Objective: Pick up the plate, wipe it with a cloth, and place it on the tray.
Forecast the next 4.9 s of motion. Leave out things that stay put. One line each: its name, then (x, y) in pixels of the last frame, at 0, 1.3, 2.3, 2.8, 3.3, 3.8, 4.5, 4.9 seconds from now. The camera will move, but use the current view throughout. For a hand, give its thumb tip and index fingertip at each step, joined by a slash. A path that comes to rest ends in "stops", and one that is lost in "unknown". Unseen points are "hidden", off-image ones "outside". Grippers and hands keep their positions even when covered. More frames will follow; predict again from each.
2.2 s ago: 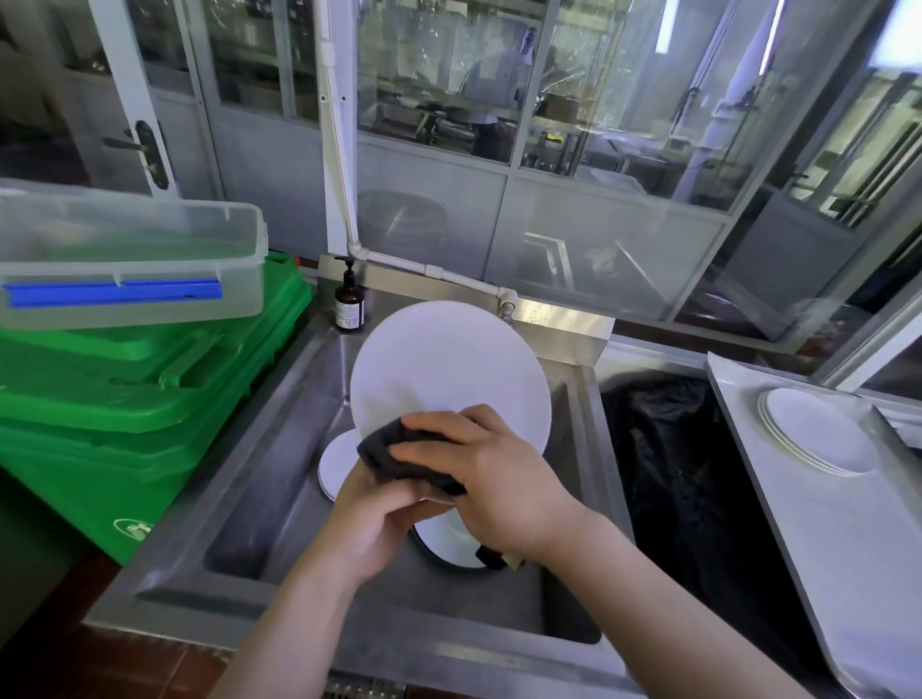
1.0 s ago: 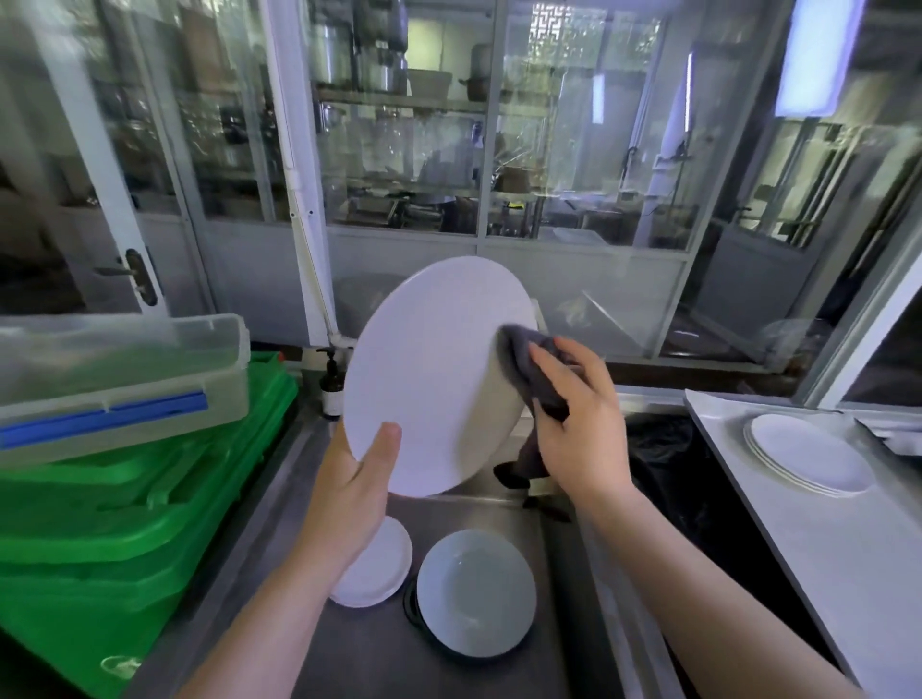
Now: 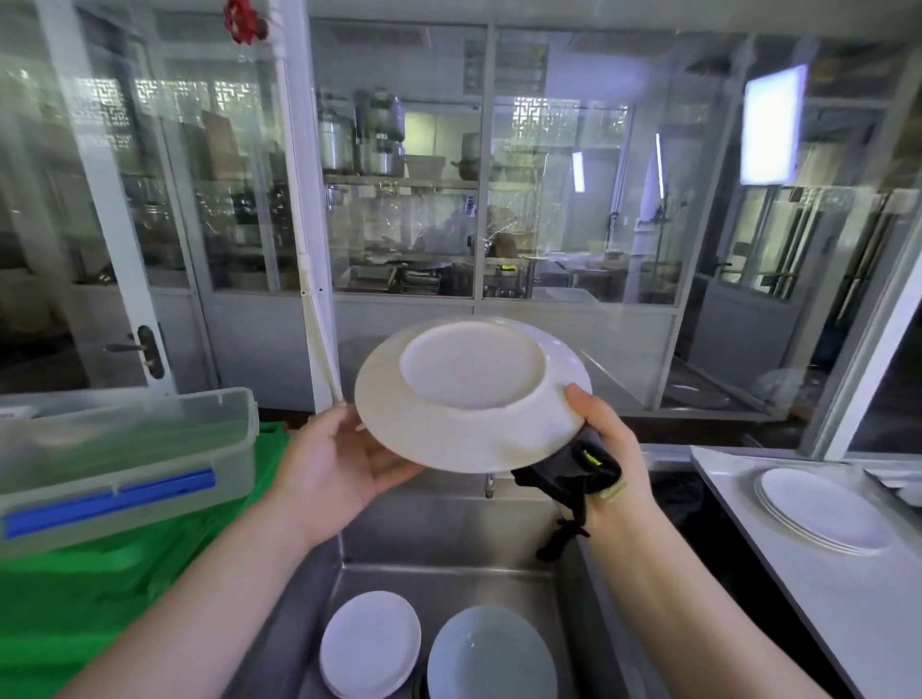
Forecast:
white plate: (473, 393) (425, 343) (423, 348) (411, 370) (355, 326) (359, 311) (419, 362) (388, 365)
dark gray cloth: (571, 473) (491, 357) (422, 369) (423, 292) (496, 371) (508, 405) (561, 463) (545, 396)
left hand: (377, 402)/(393, 394) (410, 400)/(408, 368) (412, 406)/(412, 373) (399, 404)/(402, 371) (315, 378)/(305, 339) (311, 368)/(300, 330) (296, 399)/(362, 372) (308, 379)/(329, 345)
right hand: (558, 394)/(526, 387) (503, 390)/(482, 324) (459, 392)/(408, 351) (456, 274)/(389, 225) (499, 372)/(464, 312) (507, 367)/(504, 345) (516, 350)/(493, 353) (536, 346)/(539, 341)

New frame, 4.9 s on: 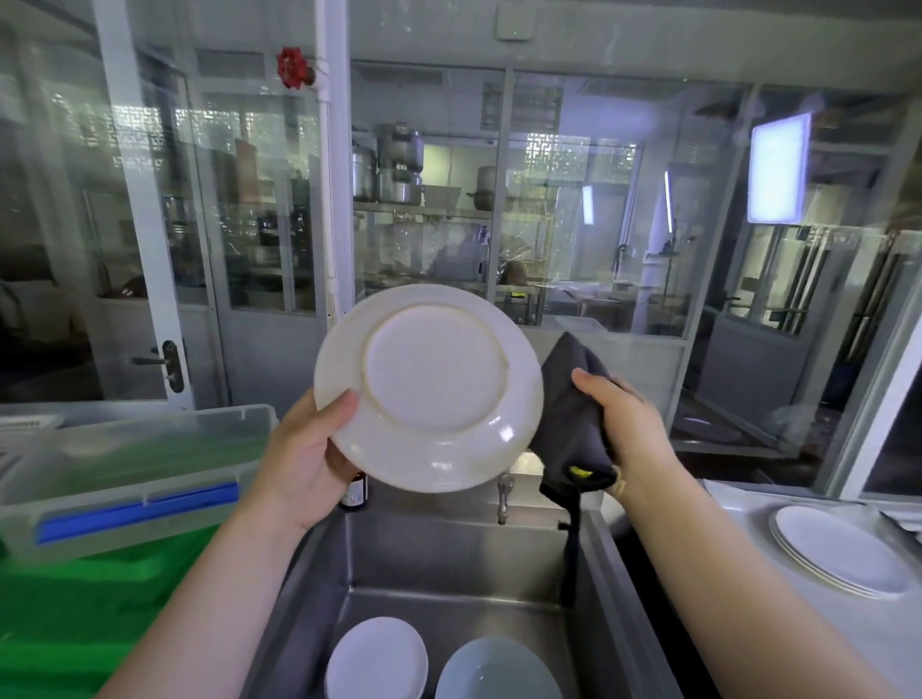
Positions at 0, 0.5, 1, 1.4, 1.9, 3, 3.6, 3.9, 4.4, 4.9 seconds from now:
white plate: (428, 388) (426, 376) (501, 413) (560, 439) (563, 455) (538, 499) (538, 537) (541, 635) outside outside
dark gray cloth: (572, 422) (492, 455) (529, 476) (560, 543) (618, 609) (511, 558) (613, 609) outside outside outside
left hand: (355, 398)/(374, 367) (406, 422)/(410, 393) (492, 489)/(478, 451) (519, 507)/(564, 446) (502, 486)/(513, 459) (519, 602)/(522, 533) (496, 569)/(496, 538) (495, 656)/(493, 625) outside/(476, 693) (557, 689)/(563, 680)
right hand: (564, 374)/(566, 370) (475, 457)/(494, 400) (526, 417)/(539, 398) (592, 464)/(572, 448) (614, 523)/(617, 503) (509, 589)/(489, 547) (640, 636)/(593, 592) outside/(688, 691) outside outside

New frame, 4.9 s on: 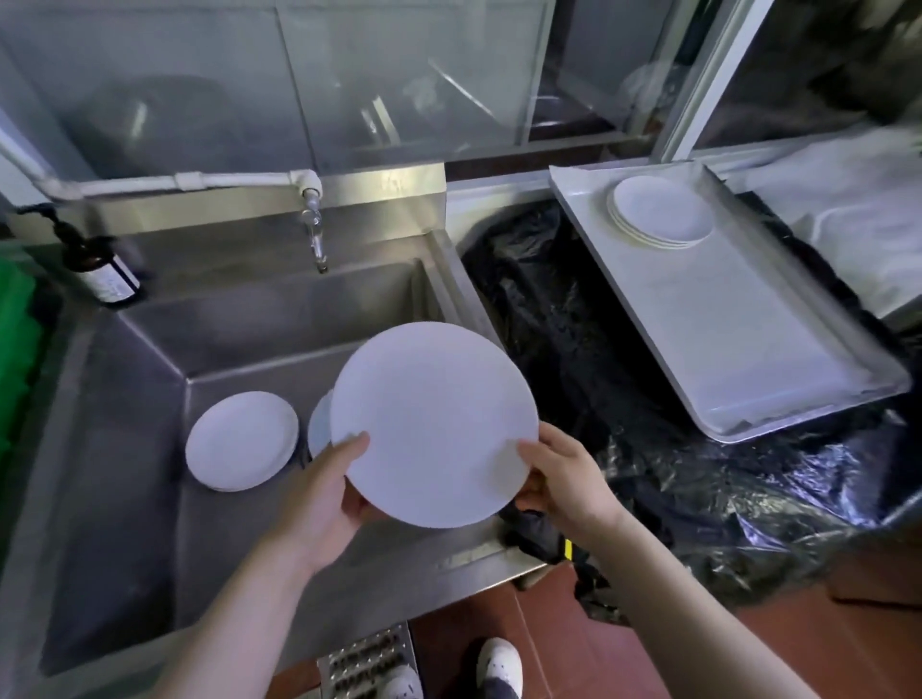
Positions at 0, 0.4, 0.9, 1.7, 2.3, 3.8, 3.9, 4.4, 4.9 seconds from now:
white plate: (434, 424) (533, 350) (658, 255) (657, 218) (649, 223) hidden hidden hidden hidden
left hand: (372, 438)/(384, 423) (488, 344)/(502, 339) (613, 246)/(613, 235) (597, 275)/(593, 247) (588, 285)/(587, 260) (185, 629)/(167, 574) (168, 631)/(156, 583) (70, 607)/(72, 582) (54, 604)/(72, 587)
right hand: (514, 446)/(496, 436) (617, 376)/(600, 368) (722, 272)/(715, 264) (700, 232)/(698, 226) (700, 237)/(706, 235) (315, 516)/(309, 508) (306, 515)/(297, 523) (264, 472)/(275, 481) (252, 473)/(272, 473)

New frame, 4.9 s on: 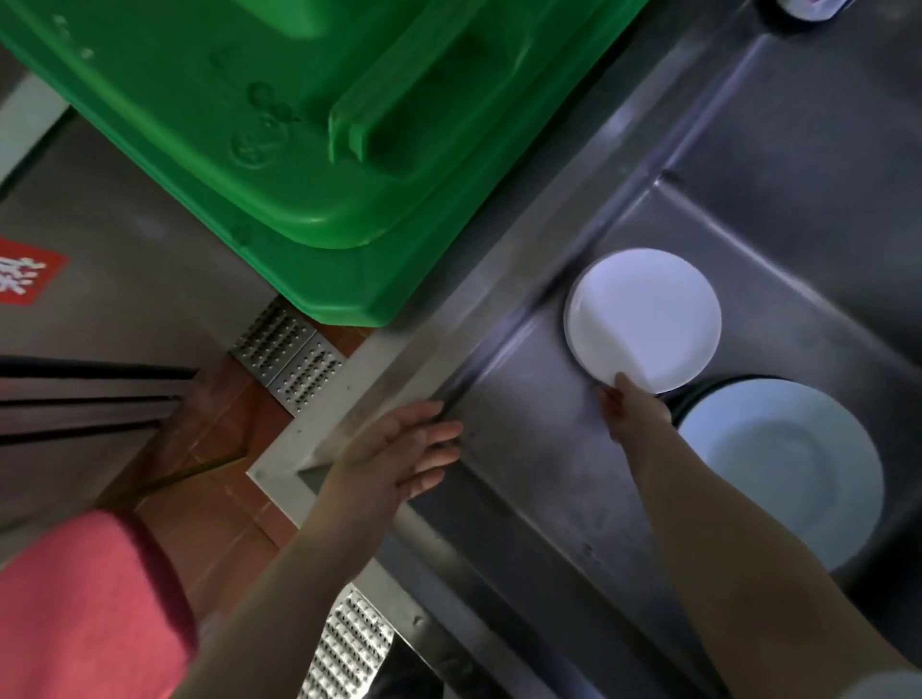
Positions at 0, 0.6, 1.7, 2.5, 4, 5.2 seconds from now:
white plate: (644, 320) (636, 359) outside outside outside hidden
left hand: (425, 439)/(441, 410) (440, 432)/(465, 412) (636, 680)/(640, 690) outside outside unknown
right hand: (610, 371)/(616, 380) (621, 420)/(629, 417) outside unknown

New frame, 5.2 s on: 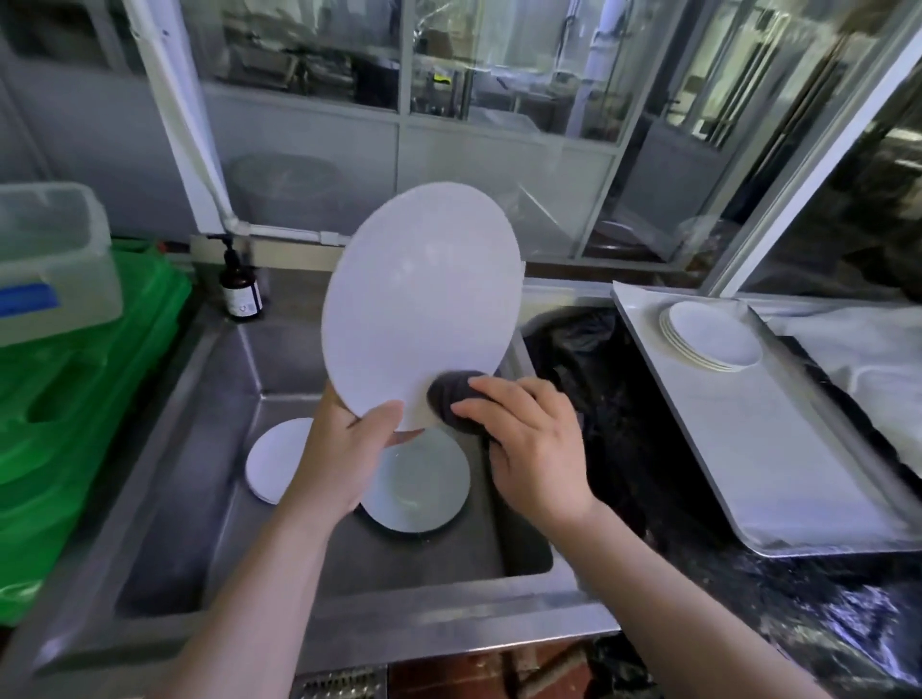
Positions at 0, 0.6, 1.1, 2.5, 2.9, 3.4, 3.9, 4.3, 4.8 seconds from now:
white plate: (422, 306) (466, 194) (466, 135) (432, 222) (380, 182) (319, 161) (344, 161) (390, 175) (418, 188)
dark gray cloth: (458, 398) (470, 274) (432, 141) (397, 96) (288, 228) (414, 216) (431, 207) (467, 191) (431, 257)
left hand: (393, 408)/(406, 354) (439, 305)/(460, 248) (426, 260)/(452, 182) (398, 315)/(407, 249) (364, 330)/(372, 269) (312, 243)/(290, 182) (311, 257)/(309, 195) (345, 257)/(333, 171) (295, 269)/(357, 181)
right hand: (507, 415)/(468, 398) (516, 301)/(473, 264) (461, 202)/(425, 136) (412, 151)/(404, 55) (341, 263)/(280, 222) (437, 261)/(405, 204) (447, 247)/(430, 180) (496, 147)/(521, 125) (475, 153)/(460, 142)

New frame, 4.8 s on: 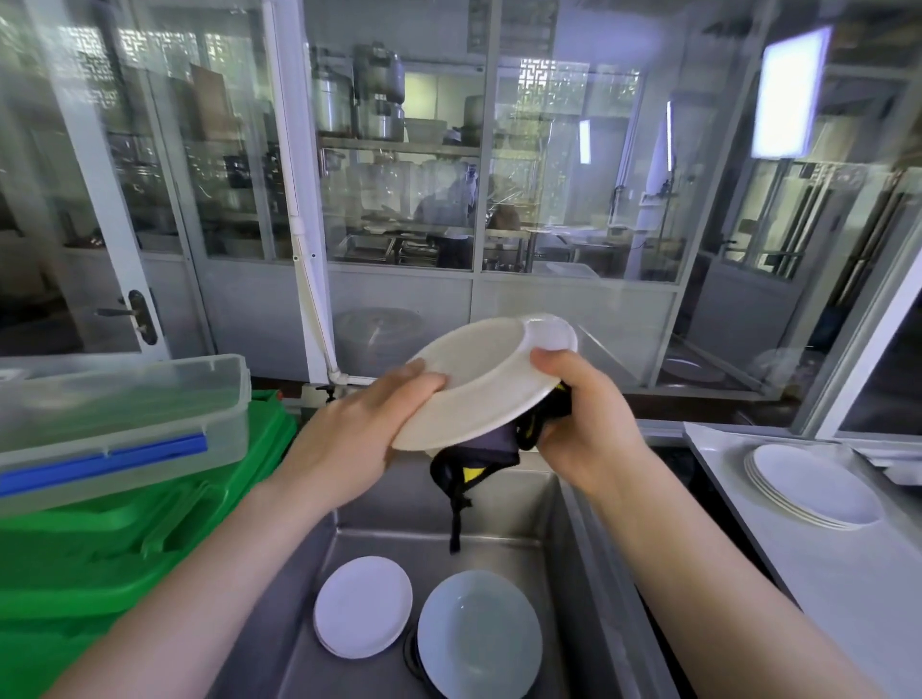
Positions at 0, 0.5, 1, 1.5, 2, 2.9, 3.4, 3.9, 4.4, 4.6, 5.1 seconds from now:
white plate: (483, 380) (457, 367) (431, 369) (424, 360) (412, 351) (439, 385) (450, 398) (416, 409) (382, 372) (377, 375) (402, 373)
dark gray cloth: (490, 447) (508, 449) (567, 340) (484, 386) (444, 398) (451, 381) (376, 417) (525, 403) (462, 416) (451, 442) (446, 498)
left hand: (387, 438)/(439, 377) (353, 370)/(396, 361) (365, 401)/(387, 368) (380, 394)/(382, 355) (398, 393)/(392, 363) (418, 438)/(424, 407) (402, 463)/(410, 465) (389, 458)/(396, 424) (346, 416)/(348, 381) (341, 417)/(342, 377) (341, 424)/(352, 389)
right hand: (525, 360)/(514, 350) (531, 368)/(522, 339) (552, 361)/(577, 297) (498, 430)/(488, 355) (457, 425)/(450, 361) (465, 395)/(456, 336) (379, 439)/(358, 385) (513, 339)/(506, 313) (460, 442)/(458, 391) (449, 451)/(440, 399) (468, 385)/(453, 371)

